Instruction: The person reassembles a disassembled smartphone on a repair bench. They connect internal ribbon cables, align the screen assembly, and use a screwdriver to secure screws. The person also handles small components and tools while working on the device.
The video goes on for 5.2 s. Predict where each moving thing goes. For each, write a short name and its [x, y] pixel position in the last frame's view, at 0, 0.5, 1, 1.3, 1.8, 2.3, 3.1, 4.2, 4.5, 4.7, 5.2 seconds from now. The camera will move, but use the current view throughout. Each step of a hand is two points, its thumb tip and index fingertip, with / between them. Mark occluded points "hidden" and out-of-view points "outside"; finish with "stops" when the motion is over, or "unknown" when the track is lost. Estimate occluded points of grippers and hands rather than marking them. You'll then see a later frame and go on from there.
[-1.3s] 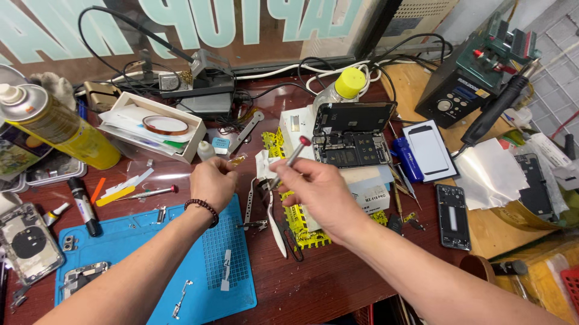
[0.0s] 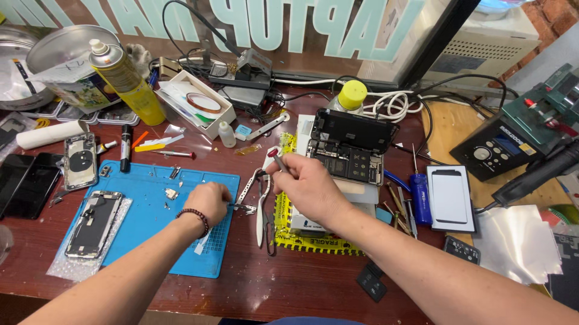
silver screwdriver with red cap: [280, 162] [277, 172] [304, 146] [317, 132] [366, 161] [364, 170] [350, 154] [346, 162] [390, 132] [394, 137] [382, 137]
small metal phone bracket: [244, 209] [249, 209] [244, 142] [277, 118] [332, 142] [338, 156] hidden hidden hidden hidden hidden
left hand: [221, 201]/[228, 197] [237, 208]/[245, 204] [252, 158]/[251, 157] [287, 132]/[288, 134] [312, 154]/[320, 151] [309, 172]/[312, 167] [305, 186]/[310, 175] [318, 192]/[321, 175] [320, 172]/[327, 168] [326, 163]/[334, 161] [325, 159]/[333, 158]
right hand: [276, 175]/[270, 175] [275, 181]/[268, 180] [285, 155]/[285, 154] [295, 140]/[292, 134] [348, 162]/[357, 153] [352, 175]/[355, 167] [343, 161]/[346, 153] [340, 167]/[339, 153] [380, 142]/[377, 130] [395, 135]/[400, 125] [379, 133]/[415, 105]

